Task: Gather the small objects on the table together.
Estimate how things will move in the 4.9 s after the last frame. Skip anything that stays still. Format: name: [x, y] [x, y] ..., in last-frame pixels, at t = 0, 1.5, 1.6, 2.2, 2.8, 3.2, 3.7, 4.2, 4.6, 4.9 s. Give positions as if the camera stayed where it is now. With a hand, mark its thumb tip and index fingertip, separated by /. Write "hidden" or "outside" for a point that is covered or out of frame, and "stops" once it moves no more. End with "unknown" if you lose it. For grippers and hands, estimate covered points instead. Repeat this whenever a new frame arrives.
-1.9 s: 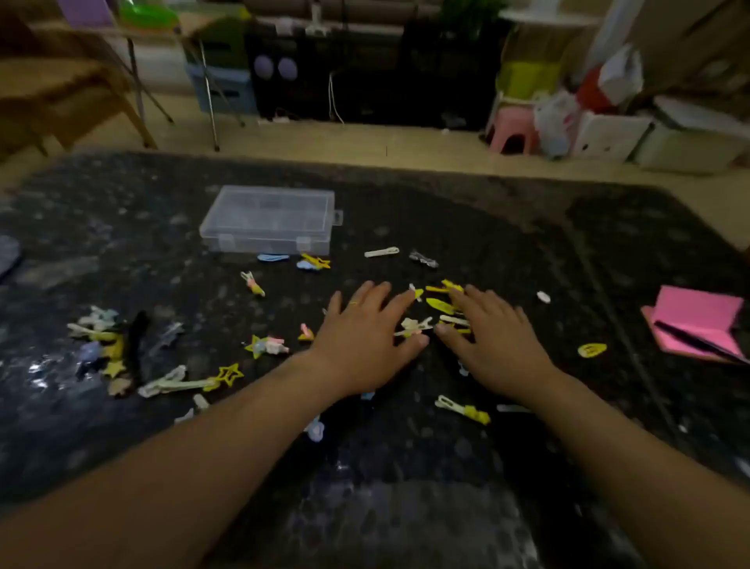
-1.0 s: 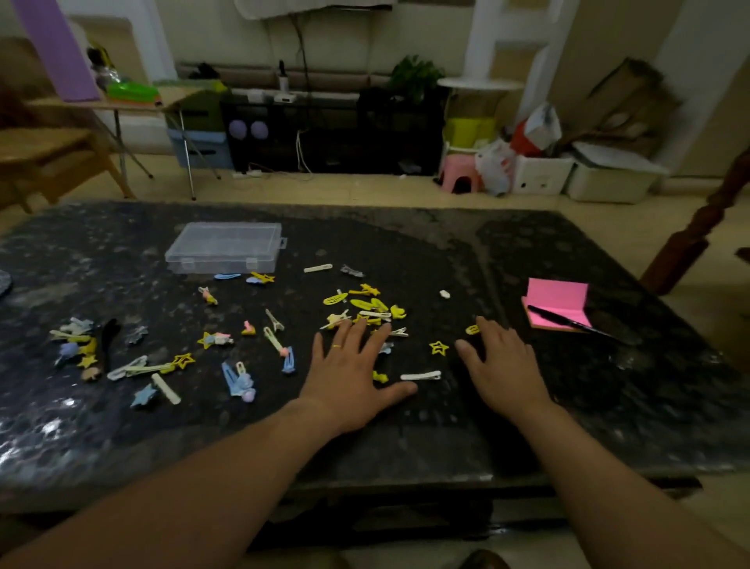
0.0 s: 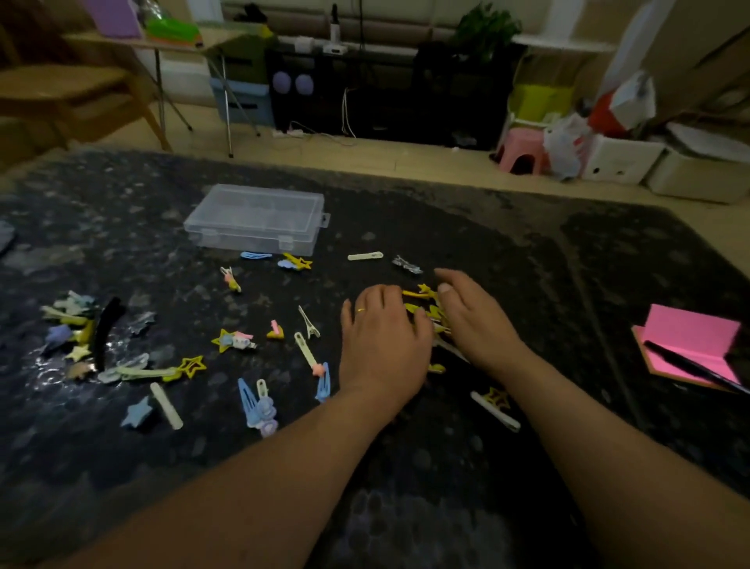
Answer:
bunch of colorful hair clips: [427, 314] [417, 354] [408, 353] [331, 348] [311, 347] [291, 348] [293, 345] [298, 349] [283, 348] [283, 348]
left hand: [419, 309]/[402, 295] [395, 363]/[383, 312] [364, 404]/[331, 324] [339, 373]/[328, 301] [127, 297]/[110, 294] [250, 295]/[250, 289] [219, 265]/[220, 276] [260, 271]/[283, 269] [235, 338]/[234, 278] [247, 426]/[232, 303]
right hand: [440, 288]/[435, 273] [433, 371]/[467, 328] [416, 359]/[461, 319] [343, 320]/[336, 298] [326, 325]/[336, 298] [300, 312]/[316, 287] [283, 257]/[286, 258] [279, 264]/[267, 264] [312, 327]/[340, 287] [285, 412]/[339, 298]

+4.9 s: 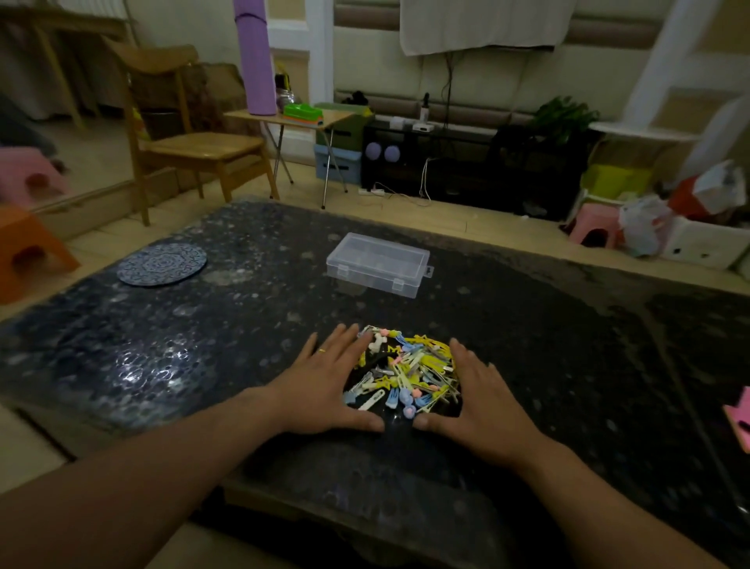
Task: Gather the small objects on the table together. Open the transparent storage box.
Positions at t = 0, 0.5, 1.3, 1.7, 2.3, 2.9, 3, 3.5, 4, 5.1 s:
transparent storage box: [379, 264] [379, 264] [379, 264] [379, 264] [379, 264] [379, 264] [379, 264] [436, 276] [512, 321] [495, 317]
bunch of colorful hair clips: [402, 371] [430, 357] [459, 365] [454, 359] [453, 363] [450, 372] stops
left hand: [383, 425]/[371, 329] [426, 383]/[424, 315] [447, 320]/[452, 307] [450, 333]/[463, 328] [439, 325]/[451, 316] [428, 316]/[434, 306] [396, 290]/[396, 281] [403, 267]/[399, 266] [489, 317]/[460, 307] [467, 262]/[458, 279]
right hand: [413, 419]/[451, 337] [435, 379]/[444, 328] [457, 309]/[446, 304] [463, 342]/[466, 326] [480, 336]/[475, 321] [465, 318]/[455, 313] [468, 301]/[459, 308] [477, 287]/[478, 280] [544, 348]/[575, 332] [535, 340]/[555, 348]

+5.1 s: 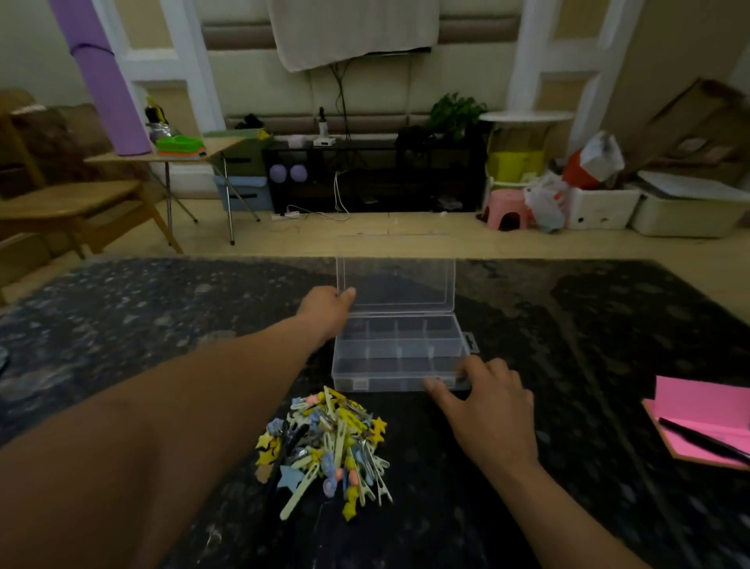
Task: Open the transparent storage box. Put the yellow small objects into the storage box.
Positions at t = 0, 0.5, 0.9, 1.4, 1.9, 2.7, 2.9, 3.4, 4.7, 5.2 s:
white flower hair clip: hidden hidden hidden hidden [370, 401] [358, 338] [349, 346] [349, 346] hidden hidden
cream hair clip with pink ornament: hidden hidden hidden hidden hidden hidden hidden hidden [356, 325] [350, 341]
left hand: [352, 290]/[348, 312] [271, 345]/[265, 335] [255, 414]/[250, 381] [258, 415]/[252, 381] [257, 415]/[262, 374] [257, 414]/[261, 374] [258, 413]/[262, 374] [293, 418]/[298, 387] [284, 409]/[294, 386] [279, 413]/[294, 389]
right hand: [429, 377]/[456, 379] [424, 380]/[457, 368] [371, 428]/[372, 426] [354, 450]/[354, 438] [368, 386]/[376, 389] [354, 333]/[364, 339] [360, 325]/[364, 334] [340, 428]/[344, 410] [360, 316]/[363, 318] [362, 314]/[367, 326]

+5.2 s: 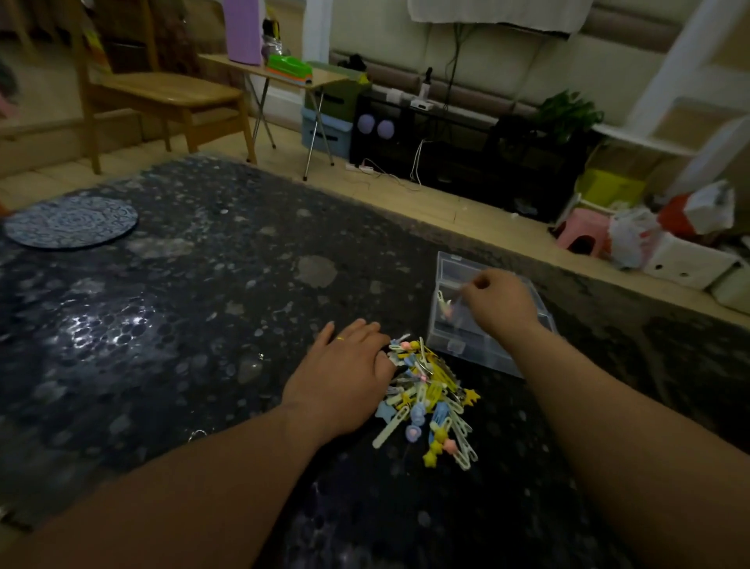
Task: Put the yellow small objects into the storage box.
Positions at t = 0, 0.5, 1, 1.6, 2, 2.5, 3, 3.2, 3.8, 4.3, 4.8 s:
yellow oval hair clip: hidden hidden hidden [457, 361] [494, 280] [460, 309] stops
yellow double-star hair clip: [470, 398] [470, 398] [470, 398] [470, 398] [470, 398] [470, 398] [470, 398] [541, 444] [518, 369] [465, 307] [466, 318]
left hand: [381, 349]/[389, 332] [375, 345]/[379, 328] [364, 339]/[371, 322] [366, 338]/[371, 328] [367, 340]/[372, 327] [369, 340]/[373, 326] [374, 342]/[383, 332] [379, 350]/[393, 339] stops
right hand: [467, 286]/[468, 298] [450, 381]/[447, 366] [461, 375]/[449, 373] [462, 360]/[455, 363] [498, 277]/[499, 275] [471, 303]/[474, 311] [524, 344]/[520, 349] [497, 392]/[505, 400] [498, 367]/[501, 358] [468, 301]/[470, 306] [484, 296]/[481, 306]

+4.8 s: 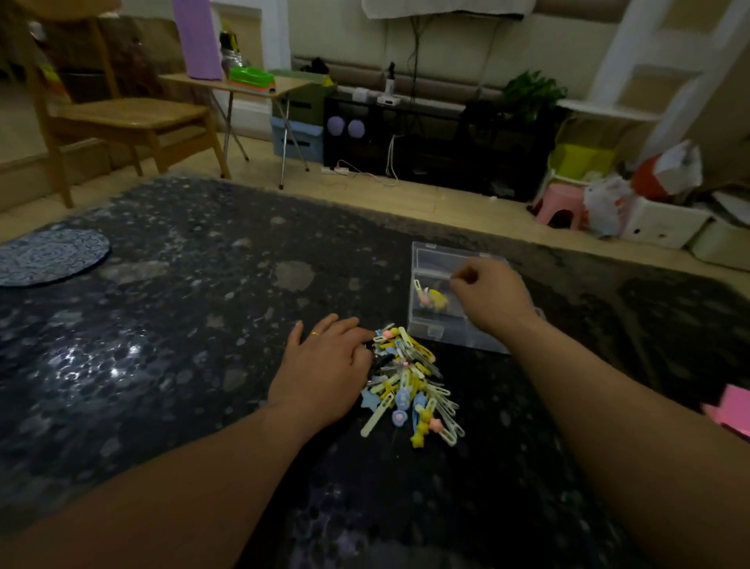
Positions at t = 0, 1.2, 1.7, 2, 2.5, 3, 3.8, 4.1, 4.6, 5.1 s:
pale cream long hair clip: hidden [464, 372] [439, 274] [432, 289] hidden hidden hidden hidden hidden hidden
cream hair clip with yellow ornament: hidden [446, 402] [446, 402] [446, 402] [446, 402] [439, 396] [458, 273] [440, 287] stops
right hand: [456, 279]/[455, 289] [474, 387]/[476, 388] [446, 280]/[455, 290] [436, 287]/[449, 297] [455, 341]/[459, 351] [450, 393]/[450, 398] [463, 276]/[469, 288] [454, 289]/[463, 297] [463, 274]/[461, 287] [443, 410]/[454, 410]

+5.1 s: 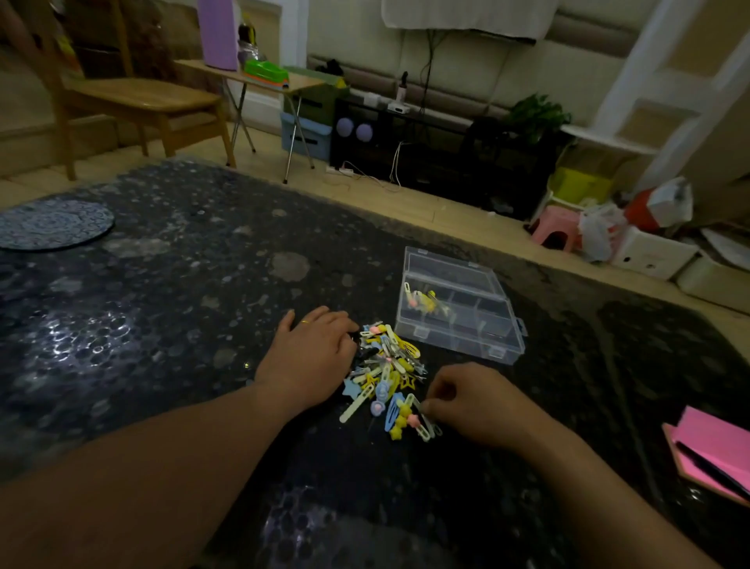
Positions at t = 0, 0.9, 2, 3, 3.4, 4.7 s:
white long hair clip: [428, 420] [468, 297] [445, 308] [445, 308] [445, 308] hidden
cream hair clip with pink and yellow stars: [416, 424] [416, 424] [416, 424] [452, 334] [451, 276] [441, 306]
right hand: [419, 405]/[430, 405] [465, 292]/[469, 300] [442, 336]/[441, 338] [449, 333]/[446, 337] [450, 281]/[456, 292] [397, 359]/[399, 355]

